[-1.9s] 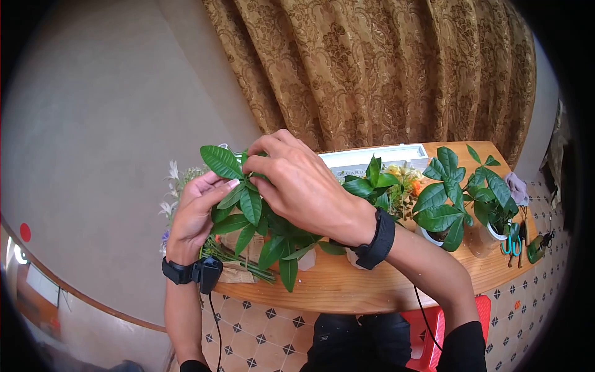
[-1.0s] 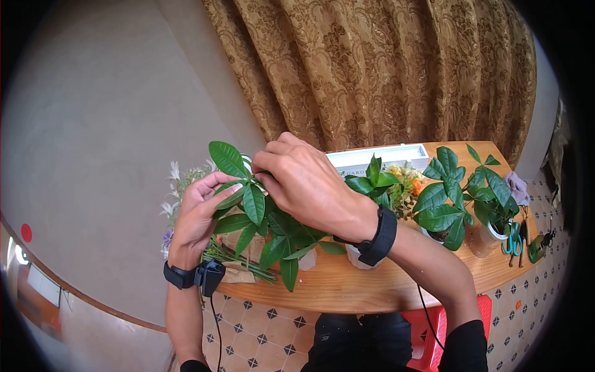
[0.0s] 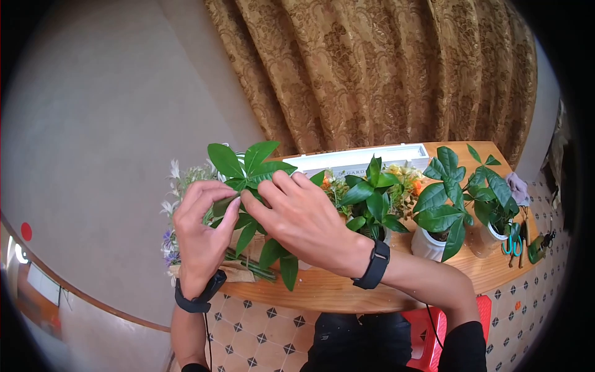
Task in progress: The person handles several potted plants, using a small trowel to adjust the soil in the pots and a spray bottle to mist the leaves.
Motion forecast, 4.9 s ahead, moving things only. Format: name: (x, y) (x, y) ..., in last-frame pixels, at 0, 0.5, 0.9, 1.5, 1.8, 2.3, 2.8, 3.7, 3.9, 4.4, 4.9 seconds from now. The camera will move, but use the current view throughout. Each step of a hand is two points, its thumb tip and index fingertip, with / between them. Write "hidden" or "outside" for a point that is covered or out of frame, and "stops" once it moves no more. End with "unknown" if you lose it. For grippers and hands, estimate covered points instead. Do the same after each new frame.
left hand: (234, 205)/(229, 193) (232, 195)/(232, 184) (231, 195)/(231, 184) (235, 215)/(246, 199) (228, 214)/(229, 200) (216, 174)/(232, 180) (240, 191)/(243, 176) (229, 186)/(240, 178) (225, 186)/(236, 179) (219, 191)/(226, 176) (206, 192)/(197, 173)
right hand: (272, 222)/(259, 199) (275, 220)/(271, 210) (275, 224)/(269, 214) (272, 229)/(266, 218) (278, 229)/(268, 216) (269, 196)/(263, 184) (275, 206)/(270, 199) (272, 195)/(265, 183) (277, 199)/(267, 186) (279, 233)/(269, 219) (307, 310)/(296, 301)

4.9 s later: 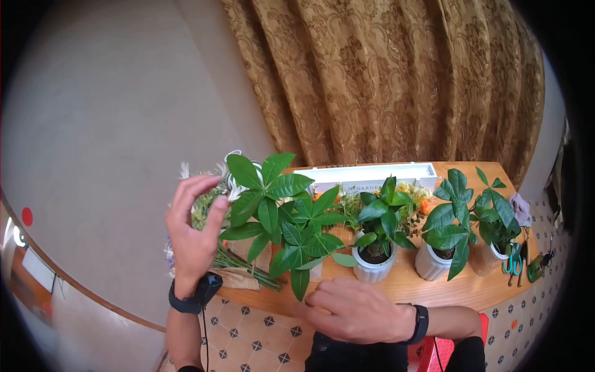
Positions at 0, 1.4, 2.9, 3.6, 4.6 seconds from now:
left hand: (226, 200)/(217, 180) (301, 275)/(303, 257) (294, 203)/(298, 193) (270, 231)/(265, 224) (298, 276)/(277, 242)
right hand: (318, 320)/(308, 311) (367, 320)/(367, 317) (367, 317)/(366, 316) stops

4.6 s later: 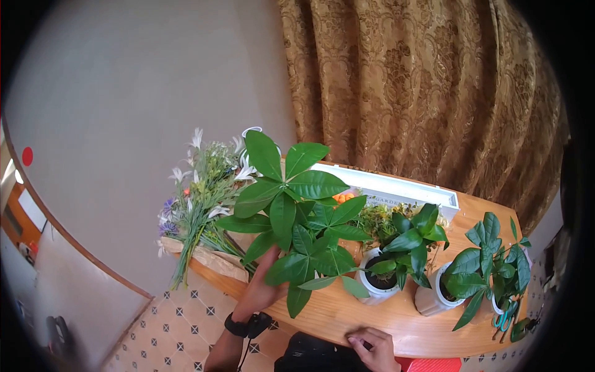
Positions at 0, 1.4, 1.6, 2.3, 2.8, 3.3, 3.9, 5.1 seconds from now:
tall money tree plant in a white pot: (299, 231) (297, 234) (296, 234) (306, 238) (310, 238) (308, 237) (305, 238) (297, 240)
left hand: (295, 282)/(281, 240) (312, 289)/(291, 264) (308, 288)/(286, 255) (316, 284)/(301, 254) (321, 291)/(274, 248) (315, 290)/(285, 238) (326, 285)/(279, 246) (326, 285)/(276, 246)
right hand: (357, 339)/(355, 339) (352, 340)/(350, 338) (351, 340)/(350, 338) (349, 340)/(347, 339) stops

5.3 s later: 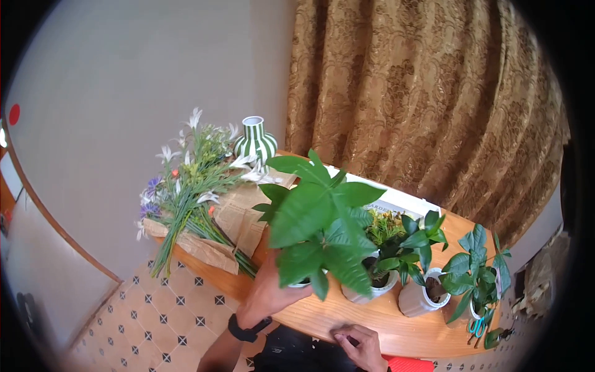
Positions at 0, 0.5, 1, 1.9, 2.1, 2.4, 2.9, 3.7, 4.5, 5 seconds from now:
tall money tree plant in a white pot: (312, 236) (326, 243) (343, 252) (351, 255) (355, 258) (356, 262) (364, 262) stops
left hand: (318, 289)/(303, 246) (281, 280)/(288, 259) (221, 222)/(223, 209) (298, 218)/(295, 199) (300, 214)/(300, 194) (301, 210)/(300, 194) (308, 215)/(308, 190) (309, 214)/(304, 191) (283, 265)/(281, 235) (311, 234)/(301, 223)
right hand: (342, 337)/(339, 335) (356, 347)/(357, 341) (366, 253)/(378, 227) (361, 226)/(362, 206) (359, 205)/(356, 192) (363, 196)/(358, 182) (370, 192)/(362, 182) (371, 189)/(363, 177) (373, 177)/(363, 168) (351, 188)/(342, 172)

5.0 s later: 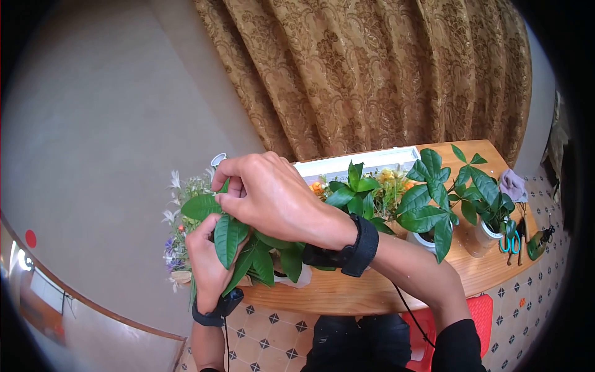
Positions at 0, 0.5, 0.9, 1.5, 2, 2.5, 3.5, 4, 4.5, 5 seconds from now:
left hand: (246, 231)/(236, 226) (253, 227)/(245, 224) (252, 221)/(248, 216) (243, 223)/(241, 216) (240, 225)/(238, 211) (242, 217)/(241, 202) (246, 220)/(243, 197) (257, 231)/(247, 200) (255, 242)/(245, 215) (248, 232)/(239, 210)
right hand: (229, 193)/(228, 185) (233, 211)/(229, 203) (232, 208)/(232, 196) (265, 218)/(262, 202) (262, 226)/(250, 204) (260, 217)/(251, 204) (237, 199)/(245, 197) (233, 205)/(235, 200) (253, 212)/(244, 206) (257, 193)/(246, 185)

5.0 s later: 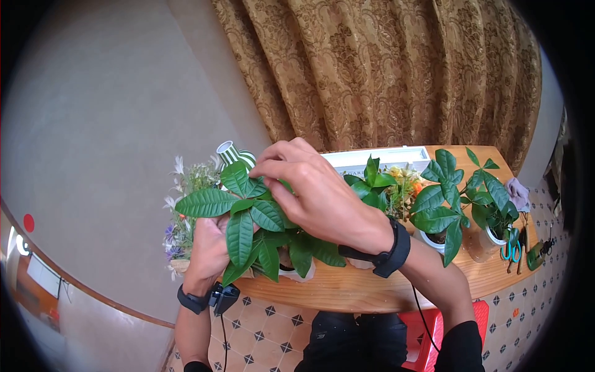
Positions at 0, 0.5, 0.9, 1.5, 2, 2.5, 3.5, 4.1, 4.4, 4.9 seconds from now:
left hand: (259, 223)/(249, 200) (259, 222)/(246, 203) (251, 219)/(242, 200) (197, 165)/(231, 169) (207, 176)/(238, 186) (212, 187)/(238, 188) (204, 176)/(235, 177) (152, 182)/(198, 173) (188, 237)/(201, 226) (286, 284)/(271, 255)
right hand: (273, 183)/(261, 173) (266, 178)/(264, 164) (261, 179)/(250, 158) (262, 177)/(252, 157) (265, 176)/(254, 156) (255, 179)/(239, 162) (241, 172)/(234, 159) (253, 162)/(247, 148) (300, 211)/(287, 185) (296, 201)/(289, 185)

